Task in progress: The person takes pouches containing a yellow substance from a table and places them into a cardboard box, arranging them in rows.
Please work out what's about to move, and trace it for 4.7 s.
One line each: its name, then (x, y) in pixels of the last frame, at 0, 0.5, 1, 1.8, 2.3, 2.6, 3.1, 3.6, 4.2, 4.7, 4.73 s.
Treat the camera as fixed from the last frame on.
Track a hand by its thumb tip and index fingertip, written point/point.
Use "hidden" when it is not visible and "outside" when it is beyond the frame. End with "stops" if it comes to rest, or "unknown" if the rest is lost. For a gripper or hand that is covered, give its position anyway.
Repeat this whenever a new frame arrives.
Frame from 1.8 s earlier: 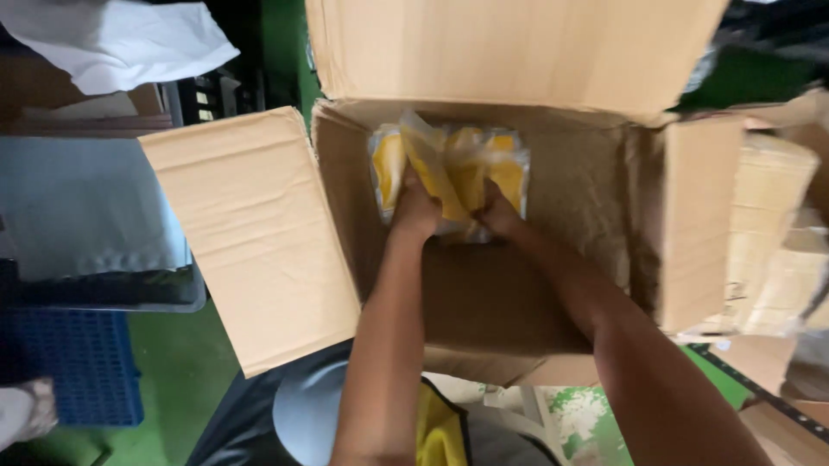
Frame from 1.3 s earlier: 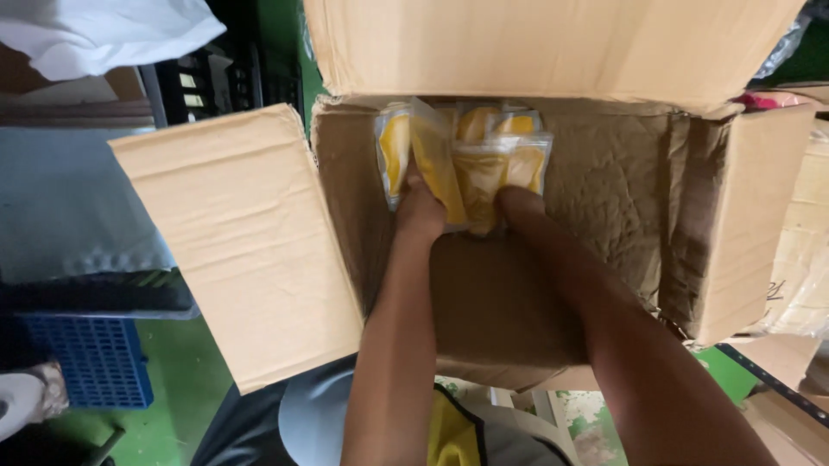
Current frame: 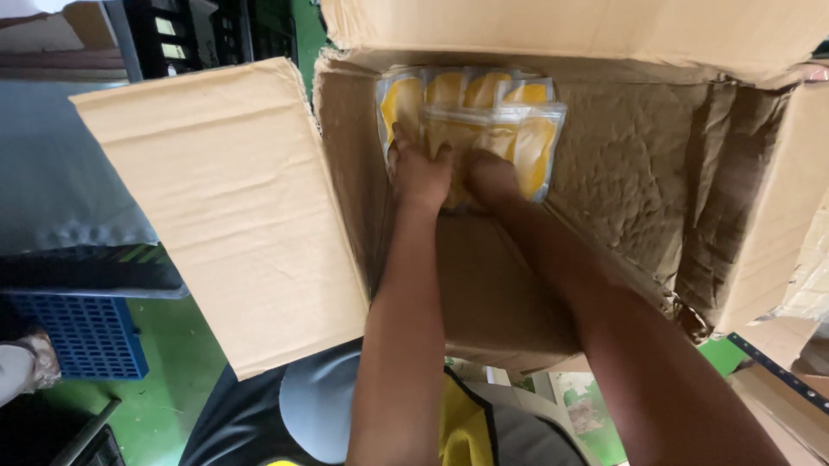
clear pouch of yellow powder: (452, 155) (469, 159) (469, 159) hidden hidden hidden hidden hidden hidden hidden hidden
left hand: (448, 144)/(395, 125) (439, 129)/(398, 117) (438, 208)/(383, 133) unknown
right hand: (467, 176)/(470, 169) (462, 212)/(444, 206) (444, 192)/(427, 160) unknown

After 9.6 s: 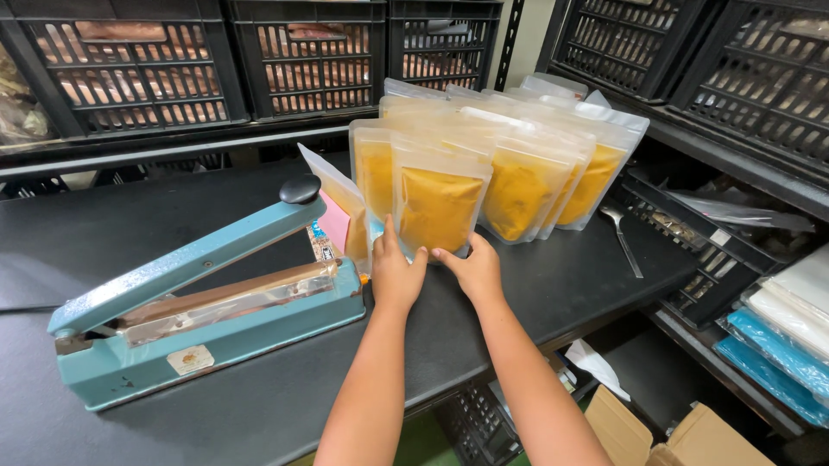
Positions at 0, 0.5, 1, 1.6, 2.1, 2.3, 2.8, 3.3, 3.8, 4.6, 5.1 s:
clear pouch of yellow powder: (438, 206) (439, 207) (454, 213) (463, 219) (474, 245) (487, 253) (585, 324) outside outside outside outside
clear pouch of yellow powder: (434, 153) (434, 154) (412, 191) (426, 198) (432, 213) (430, 229) (510, 287) (676, 415) outside outside outside
left hand: (423, 251)/(388, 216) (430, 247)/(398, 223) (441, 250)/(409, 225) (435, 240)/(406, 214) (434, 254)/(396, 212) (445, 264)/(418, 236) (532, 334)/(507, 309) (689, 458)/(676, 425) outside outside outside
right hand: (430, 249)/(452, 236) (428, 249)/(450, 236) (432, 238)/(477, 214) (443, 246)/(464, 230) (461, 274)/(480, 242) (472, 279)/(492, 250) (562, 353)/(576, 318) outside outside outside outside

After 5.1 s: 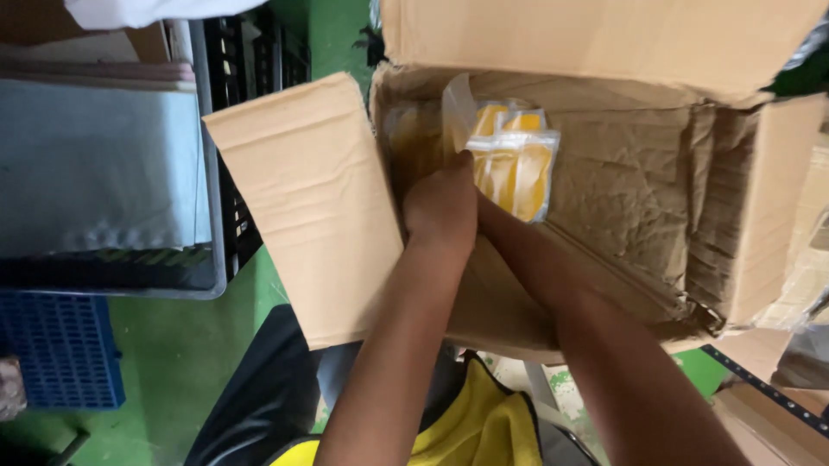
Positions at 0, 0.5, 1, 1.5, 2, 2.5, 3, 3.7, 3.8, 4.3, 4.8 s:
clear pouch of yellow powder: (456, 136) (439, 145) (472, 172) (452, 172) (426, 149) (418, 145) (423, 151) (423, 151) (423, 151) hidden hidden
left hand: (456, 182)/(465, 164) (450, 193)/(445, 177) (470, 205)/(447, 147) (458, 202)/(429, 148) (448, 220)/(431, 199) (447, 215)/(444, 206) (477, 243)/(465, 190) unknown
right hand: (440, 182)/(437, 151) (462, 177)/(464, 176) (493, 193)/(487, 192) (472, 183)/(470, 159) (426, 181)/(417, 153) (429, 172)/(413, 144) (460, 211)/(453, 143) outside unknown

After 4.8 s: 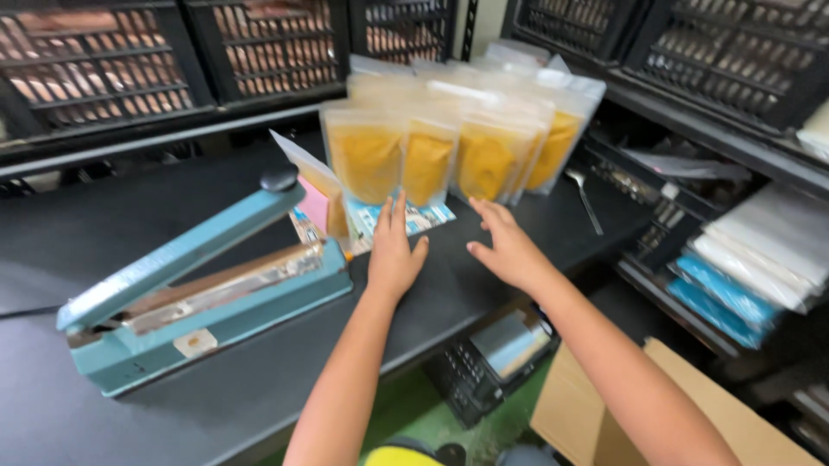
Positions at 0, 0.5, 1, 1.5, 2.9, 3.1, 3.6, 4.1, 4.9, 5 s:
clear pouch of yellow powder: (365, 158) (365, 158) (365, 158) (365, 158) (416, 208) (429, 216) (435, 226) (531, 256) (702, 418) (714, 441)
clear pouch of yellow powder: hidden hidden hidden hidden (396, 168) (407, 173) (404, 197) (495, 232) (682, 408) (686, 430)
left hand: (424, 239)/(402, 189) (400, 210)/(356, 167) (373, 175)/(341, 181) (389, 170)/(315, 167) (428, 227)/(392, 201) (435, 236)/(406, 210) (427, 220)/(419, 220) (534, 256)/(515, 250) (727, 448)/(700, 422) outside/(697, 444)
right hand: (471, 246)/(471, 200) (427, 214)/(433, 165) (392, 197)/(419, 149) (395, 197)/(417, 152) (426, 215)/(431, 186) (434, 235)/(440, 201) (437, 262)/(449, 234) (527, 295)/(540, 266) (715, 464)/(722, 441) outside/(734, 465)

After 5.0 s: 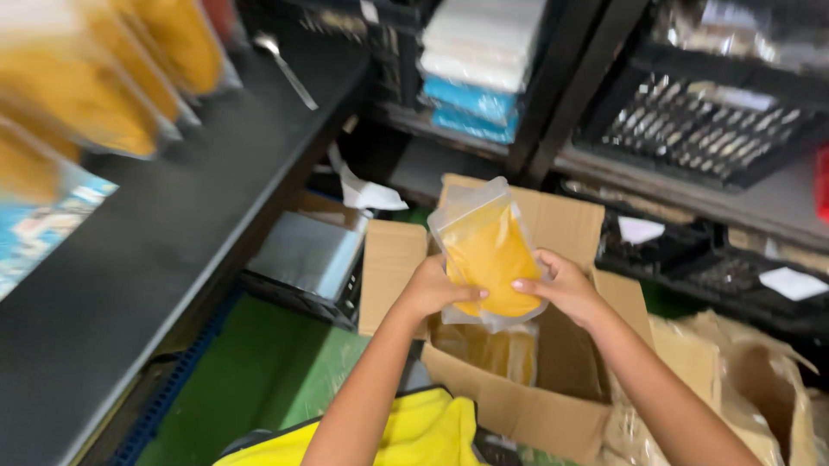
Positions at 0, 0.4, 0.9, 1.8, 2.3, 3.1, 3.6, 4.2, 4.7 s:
clear pouch of yellow powder: (491, 255) (538, 297) (500, 314) (466, 308) (471, 314) stops
clear pouch of yellow powder: (461, 265) (476, 293) (461, 299) (459, 312) (463, 319) (480, 345) (486, 321) (493, 308) (489, 319)
left hand: (488, 294)/(477, 269) (490, 323)/(472, 265) (460, 306)/(452, 277) (447, 315)/(453, 315) (446, 318)/(453, 319) (465, 304)/(474, 282) (464, 322)/(476, 307) (463, 313)/(470, 302) (449, 299)/(449, 275)
right hand: (514, 287)/(517, 260) (553, 317)/(561, 298) (518, 324)/(517, 305) (460, 301)/(457, 290) (468, 322)/(460, 302) (465, 329)/(466, 327) (489, 307)/(506, 298) (475, 333)/(472, 304) (454, 300)/(451, 271)

